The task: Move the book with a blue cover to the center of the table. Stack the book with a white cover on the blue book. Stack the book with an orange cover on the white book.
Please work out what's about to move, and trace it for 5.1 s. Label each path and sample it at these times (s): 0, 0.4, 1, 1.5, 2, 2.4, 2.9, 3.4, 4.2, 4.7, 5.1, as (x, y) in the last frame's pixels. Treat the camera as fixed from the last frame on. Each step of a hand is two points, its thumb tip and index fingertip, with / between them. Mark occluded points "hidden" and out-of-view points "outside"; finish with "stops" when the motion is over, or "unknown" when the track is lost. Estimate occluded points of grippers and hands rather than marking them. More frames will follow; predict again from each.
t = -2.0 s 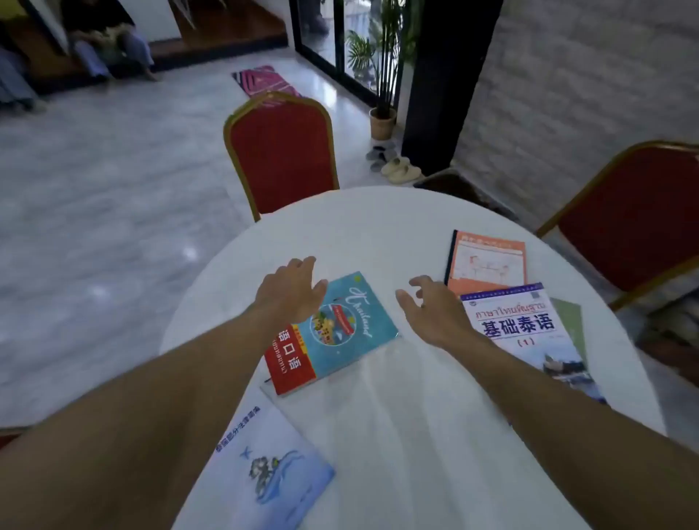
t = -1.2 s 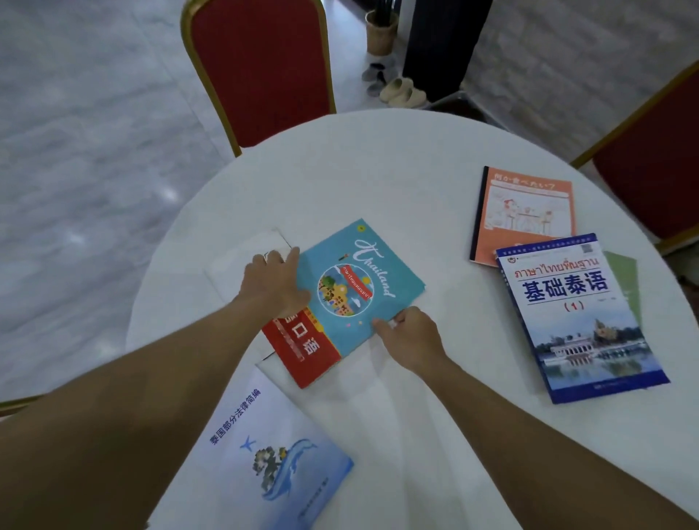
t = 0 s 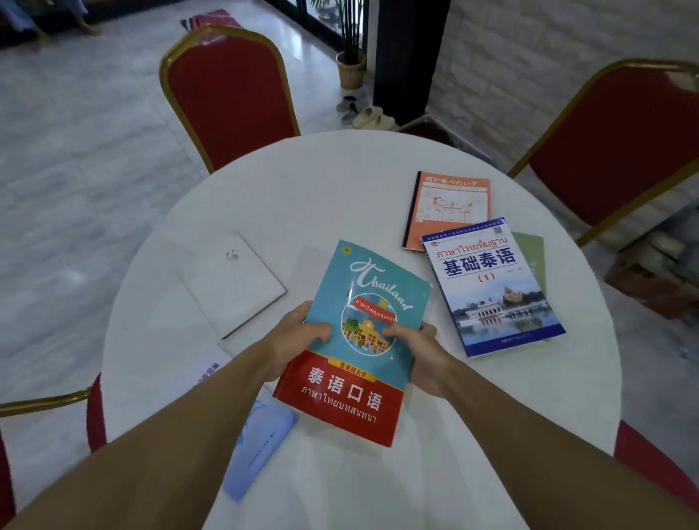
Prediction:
teal and red Thailand book: (358, 342) (394, 380) (395, 407) (395, 407) (395, 407) (395, 407) (395, 407) (395, 407) hidden hidden hidden
white and navy Thai textbook: (489, 285) (489, 285) (489, 285) (489, 291) (482, 317) (417, 360) (392, 382) (388, 383) (388, 385) (387, 404) (387, 404)
left hand: (330, 340)/(335, 315) (357, 393)/(359, 372) (408, 359)/(385, 333) (464, 323)/(449, 294) (449, 342)/(444, 294) (393, 394)/(373, 347) (374, 403)/(339, 371) (374, 411)/(347, 378) (370, 415)/(344, 385) (365, 370)/(343, 343) (412, 273)/(397, 258)
right hand: (380, 333)/(400, 324) (408, 367)/(427, 334) (477, 326)/(482, 316) (510, 325)/(541, 310) (491, 367)/(524, 337) (450, 418)/(462, 378) (436, 438)/(444, 371) (425, 416)/(442, 346) (431, 422)/(437, 356) (433, 372)/(441, 344) (476, 279)/(479, 268)

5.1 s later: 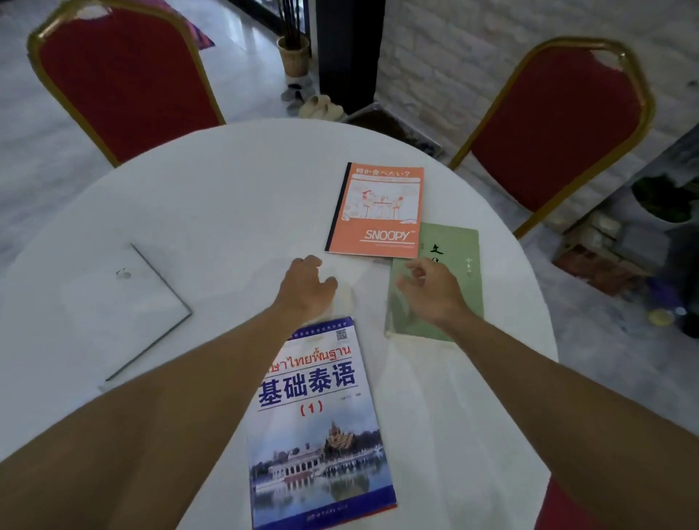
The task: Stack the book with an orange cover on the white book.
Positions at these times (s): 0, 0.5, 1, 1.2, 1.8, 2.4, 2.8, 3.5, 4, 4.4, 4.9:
orange Snoopy notebook: (377, 209) (382, 210) (387, 216) (383, 238) (331, 360) (315, 409) (318, 417) (314, 417) (313, 417) (314, 426) (300, 467)
left hand: (332, 276)/(319, 260) (343, 238)/(332, 238) (358, 266)/(350, 235) (356, 289)/(348, 251) (301, 413)/(295, 360) (287, 432)/(263, 379) (283, 437)/(266, 380) (274, 437)/(262, 398) (273, 443)/(257, 394) (273, 454)/(258, 403) (260, 495)/(247, 437)
right hand: (401, 279)/(406, 266) (408, 262)/(418, 252) (422, 279)/(417, 270) (404, 293)/(414, 276) (383, 431)/(379, 369) (374, 452)/(368, 400) (366, 453)/(373, 397) (348, 435)/(358, 367) (350, 436)/(363, 364) (349, 443)/(359, 378) (334, 478)/(350, 410)

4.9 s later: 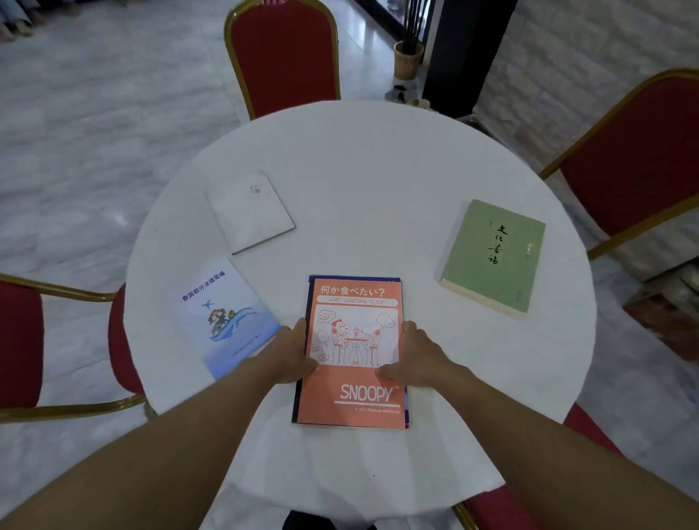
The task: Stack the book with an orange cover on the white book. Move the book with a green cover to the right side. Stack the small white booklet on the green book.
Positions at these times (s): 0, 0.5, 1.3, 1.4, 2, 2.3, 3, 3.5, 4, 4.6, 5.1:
thick green book: (495, 256) (495, 256) (494, 251) (493, 250) (473, 300) (477, 320) (488, 314) stops
small white booklet: (250, 211) (250, 211) (250, 211) (250, 211) (250, 211) (250, 211) (250, 211) (250, 211) (250, 211) (246, 209) (258, 224)
light blue booklet with airplane illustration: (222, 316) (222, 316) (222, 316) (222, 316) (222, 316) (222, 316) (222, 316) (222, 316) (205, 297) (195, 259) (191, 256)
left hand: (317, 361)/(314, 323) (317, 365)/(303, 327) (450, 268)/(441, 259) (449, 269)/(446, 261) (442, 321)/(434, 286) (445, 340)/(434, 301) (408, 307)/(393, 271) (297, 296)/(276, 281) (244, 301)/(217, 279) (223, 269)/(208, 246) (214, 267)/(204, 250)
right hand: (373, 372)/(395, 332) (374, 369)/(395, 334) (499, 292)/(528, 287) (496, 292)/(519, 291) (485, 350)/(511, 327) (489, 372)/(514, 346) (461, 305)/(495, 291) (368, 278)/(395, 270) (298, 259)/(323, 256) (259, 225)/(296, 218) (266, 247)/(299, 233)

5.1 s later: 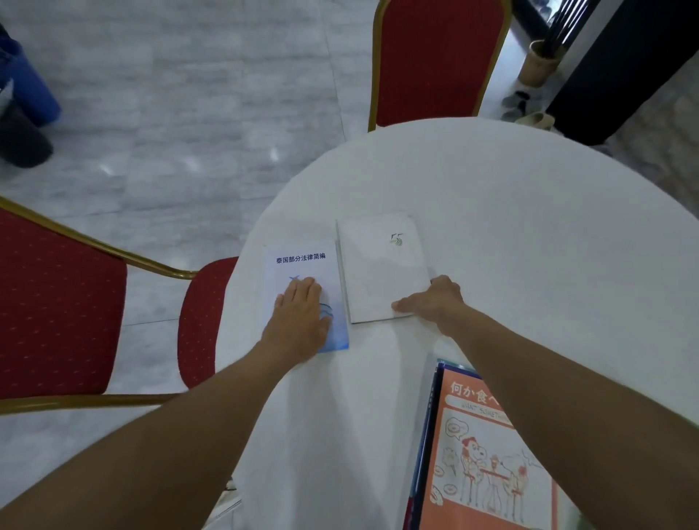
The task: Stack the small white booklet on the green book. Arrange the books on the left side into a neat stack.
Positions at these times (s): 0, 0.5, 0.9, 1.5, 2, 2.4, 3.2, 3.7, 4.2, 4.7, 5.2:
orange Snoopy notebook: (488, 475) (488, 475) (488, 475) (488, 475) (488, 475) (488, 475) (488, 475) (488, 475) (488, 475) (488, 475) (494, 489)
small white booklet: (383, 268) (387, 285) (396, 289) (584, 343) outside outside hidden hidden hidden hidden hidden
light blue booklet with airplane illustration: (306, 295) (305, 298) (317, 296) (431, 309) (557, 403) (586, 437) outside (689, 519) (694, 511) stops
left hand: (327, 314)/(317, 286) (328, 322)/(263, 296) (293, 299)/(282, 285) (409, 293)/(397, 272) (532, 379)/(522, 352) (559, 406)/(558, 386) (645, 490)/(632, 437) (640, 489)/(630, 438) (606, 459)/(587, 405) (473, 437)/(435, 388) (475, 442)/(461, 408)
right hand: (391, 305)/(427, 289) (400, 327)/(423, 304) (429, 317)/(427, 289) (618, 384)/(615, 348) outside outside outside outside outside (570, 477)/(586, 440) (532, 467)/(542, 443)

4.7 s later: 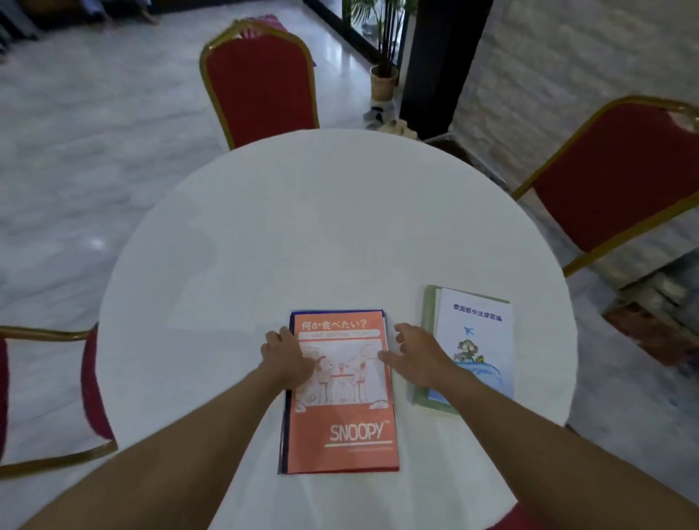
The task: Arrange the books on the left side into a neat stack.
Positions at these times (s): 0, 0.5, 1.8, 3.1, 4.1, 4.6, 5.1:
orange Snoopy notebook: (341, 388) (337, 386) (335, 288) (333, 304) (335, 301) (334, 294) (297, 308)
left hand: (316, 355)/(285, 334) (311, 355)/(302, 338) (298, 287)/(291, 265) (287, 315)/(289, 295) (292, 313)/(293, 288) (293, 307)/(292, 281) (262, 303)/(260, 286)
right hand: (378, 352)/(396, 328) (363, 360)/(371, 343) (363, 292)/(377, 268) (370, 313)/(380, 289) (366, 314)/(378, 289) (367, 308)/(379, 282) (333, 312)/(343, 290)

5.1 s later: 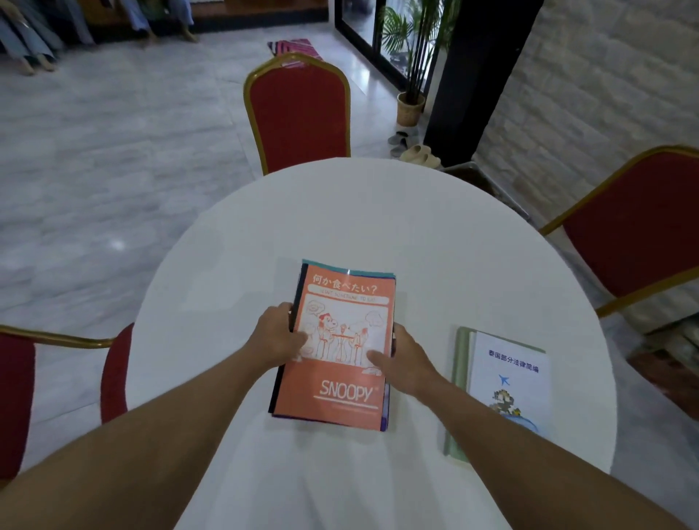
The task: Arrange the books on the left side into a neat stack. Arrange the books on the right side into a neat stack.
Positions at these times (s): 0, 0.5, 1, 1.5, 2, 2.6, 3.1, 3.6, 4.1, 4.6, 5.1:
orange Snoopy notebook: (339, 344) (323, 367) (327, 362) stops
thick green book: (461, 366) (461, 366) (461, 366) (461, 366) (463, 395) (521, 317) (512, 329) (512, 334) (507, 342) (504, 343) (491, 326)
light blue booklet with airplane illustration: (509, 391) (509, 391) (509, 391) (509, 391) (509, 407) (514, 365) (500, 374) (495, 378) (491, 379) (487, 380) (480, 389)
left hand: (301, 335)/(300, 316) (293, 357)/(276, 347) (314, 354)/(299, 318) (437, 371)/(416, 360) (472, 403)/(444, 374) (470, 367)/(457, 317) (447, 374)/(457, 333) (450, 375)/(459, 329) (446, 376)/(452, 334) (442, 373)/(447, 335) (446, 369)/(433, 360)
right hand: (371, 350)/(381, 326) (352, 367)/(362, 353) (382, 358)/(398, 339) (504, 387)/(529, 372) (510, 404)/(518, 404) (513, 368)/(527, 342) (511, 378)/(521, 345) (517, 381)/(522, 346) (516, 391)/(512, 361) (513, 396)/(508, 364) (503, 392)/(503, 380)

